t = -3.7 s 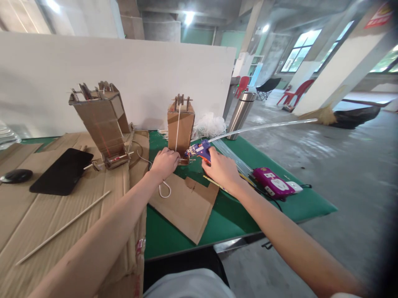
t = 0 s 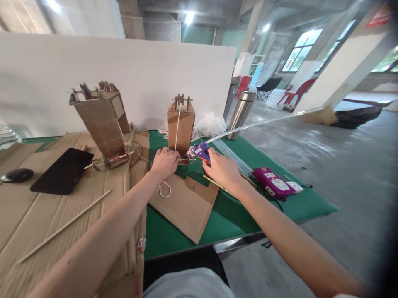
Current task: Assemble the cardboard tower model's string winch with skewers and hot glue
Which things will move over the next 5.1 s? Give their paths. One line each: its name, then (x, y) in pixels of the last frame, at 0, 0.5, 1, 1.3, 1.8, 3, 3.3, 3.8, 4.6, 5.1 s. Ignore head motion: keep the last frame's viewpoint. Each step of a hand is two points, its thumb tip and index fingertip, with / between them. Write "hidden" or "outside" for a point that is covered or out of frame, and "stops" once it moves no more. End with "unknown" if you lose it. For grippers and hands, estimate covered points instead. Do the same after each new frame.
blue hot glue gun: (200, 151) (199, 151) (199, 152) (199, 152) (198, 151) (203, 149) (219, 142) (240, 141) (231, 142) hidden
left hand: (178, 159)/(179, 160) (179, 159)/(179, 160) (178, 158)/(179, 160) (178, 161)/(178, 160) (179, 160)/(178, 160) (178, 160)/(177, 161) (177, 159)/(177, 161) (171, 158)/(176, 156) stops
right hand: (206, 161)/(207, 155) (205, 162)/(205, 156) (204, 161)/(204, 155) (204, 161)/(204, 154) (203, 161)/(203, 154) (204, 159)/(208, 153) (215, 151)/(225, 143) (237, 144)/(243, 146) (227, 147)/(229, 143) unknown

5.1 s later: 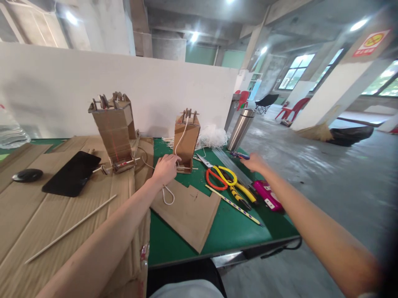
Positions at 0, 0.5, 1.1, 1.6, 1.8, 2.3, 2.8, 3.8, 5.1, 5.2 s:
left hand: (174, 164)/(181, 161) (174, 165)/(181, 162) (174, 164)/(181, 160) (174, 164)/(182, 159) (174, 164)/(183, 159) (176, 165)/(182, 160) (179, 167)/(180, 168) (168, 170)/(170, 159) (168, 168)/(170, 167) (167, 167)/(169, 167)

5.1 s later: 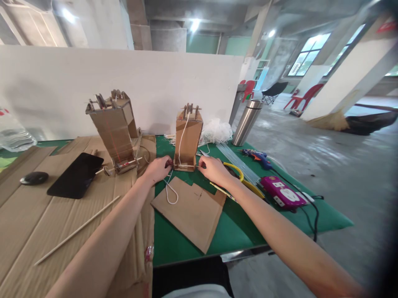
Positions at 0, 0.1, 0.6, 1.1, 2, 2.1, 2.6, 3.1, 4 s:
right hand: (199, 167)/(200, 167) (199, 168)/(199, 167) (199, 168)/(199, 169) (198, 167)/(199, 169) (194, 166)/(191, 166) (194, 167)/(191, 168) (196, 165)/(197, 168) (219, 145)/(218, 149) (199, 168)/(199, 171)

